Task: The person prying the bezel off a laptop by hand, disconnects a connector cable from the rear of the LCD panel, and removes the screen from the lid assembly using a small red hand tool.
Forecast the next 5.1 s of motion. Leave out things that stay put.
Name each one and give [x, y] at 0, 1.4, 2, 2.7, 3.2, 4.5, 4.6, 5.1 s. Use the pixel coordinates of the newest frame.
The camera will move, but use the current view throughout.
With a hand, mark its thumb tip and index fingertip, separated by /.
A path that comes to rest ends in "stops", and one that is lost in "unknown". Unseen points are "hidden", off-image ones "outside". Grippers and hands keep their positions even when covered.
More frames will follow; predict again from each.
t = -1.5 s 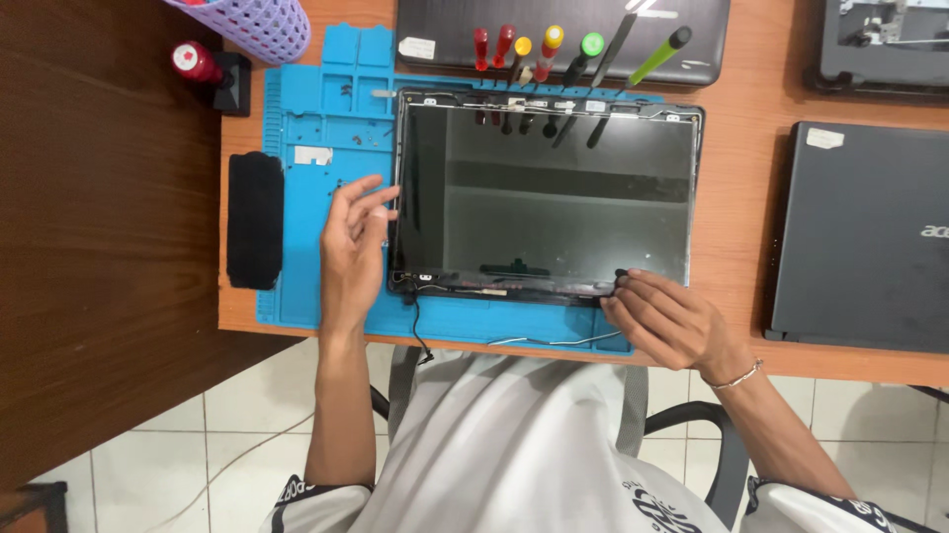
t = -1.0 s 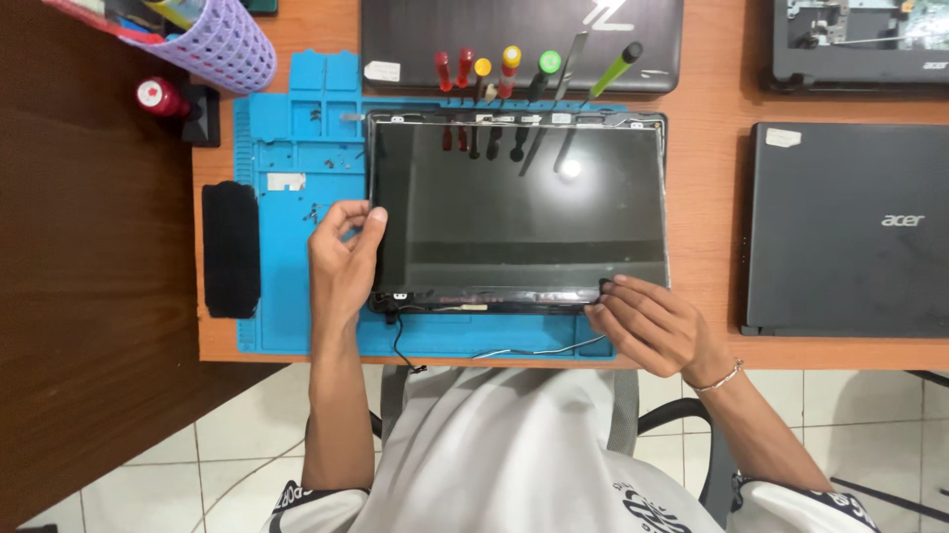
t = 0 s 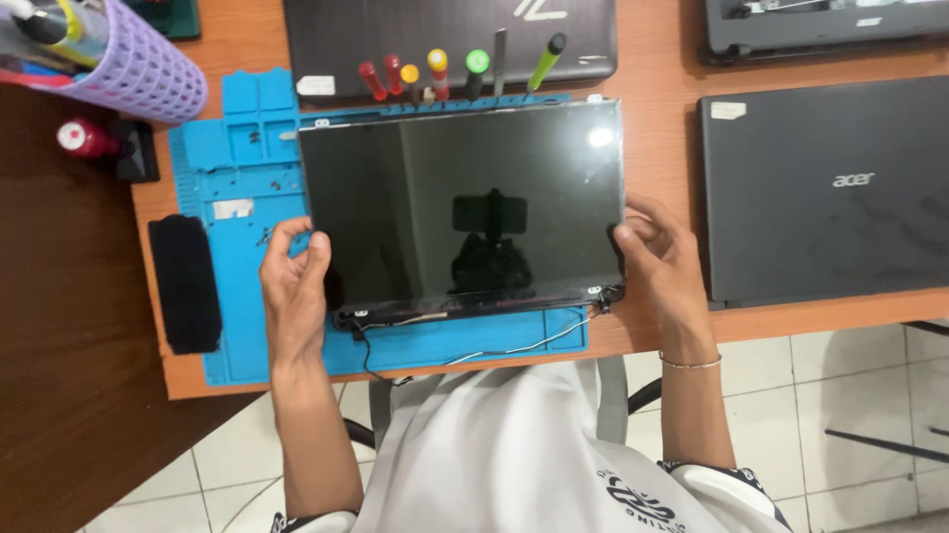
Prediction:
laptop LCD panel: [466, 210] [477, 323] [463, 317] [470, 301] [456, 279] [432, 260] stops
pink-red toothbrush: [37, 73] [37, 73] [37, 73] [37, 73] [37, 73] [37, 73] [37, 73] [52, 90]
left hand: [327, 236]/[325, 225] [234, 334]/[317, 323] [298, 317]/[318, 267] [324, 298]/[306, 230] [324, 279]/[305, 246] [172, 219]/[160, 195] [133, 179]/[105, 155] [75, 92]/[62, 89]
right hand: [618, 231]/[618, 197] [660, 316]/[621, 290] [641, 290]/[624, 264] [600, 262]/[609, 215] [578, 243]/[599, 186] [440, 172]/[442, 169] [419, 171]/[412, 138] [401, 167]/[403, 137]

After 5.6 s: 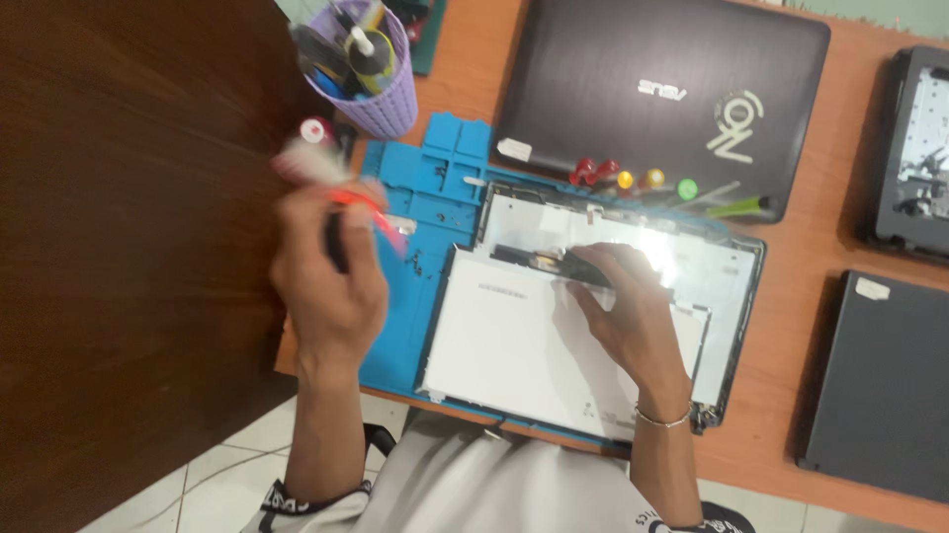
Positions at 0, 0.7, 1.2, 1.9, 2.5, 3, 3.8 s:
pink-red toothbrush: [360, 207] [496, 310] [455, 293] [478, 280] [407, 283] [371, 304] [356, 301]
left hand: [358, 207]/[352, 199] [492, 319]/[489, 314] [450, 301]/[445, 301] [475, 287]/[467, 288] [403, 289]/[402, 288] [369, 310]/[370, 309] [362, 310]/[363, 297]
right hand: [571, 286]/[579, 248] [573, 318]/[584, 284] [575, 320]/[584, 284] [576, 322]/[583, 284] [542, 336]/[576, 276] [477, 351]/[517, 290] [406, 344]/[410, 292]

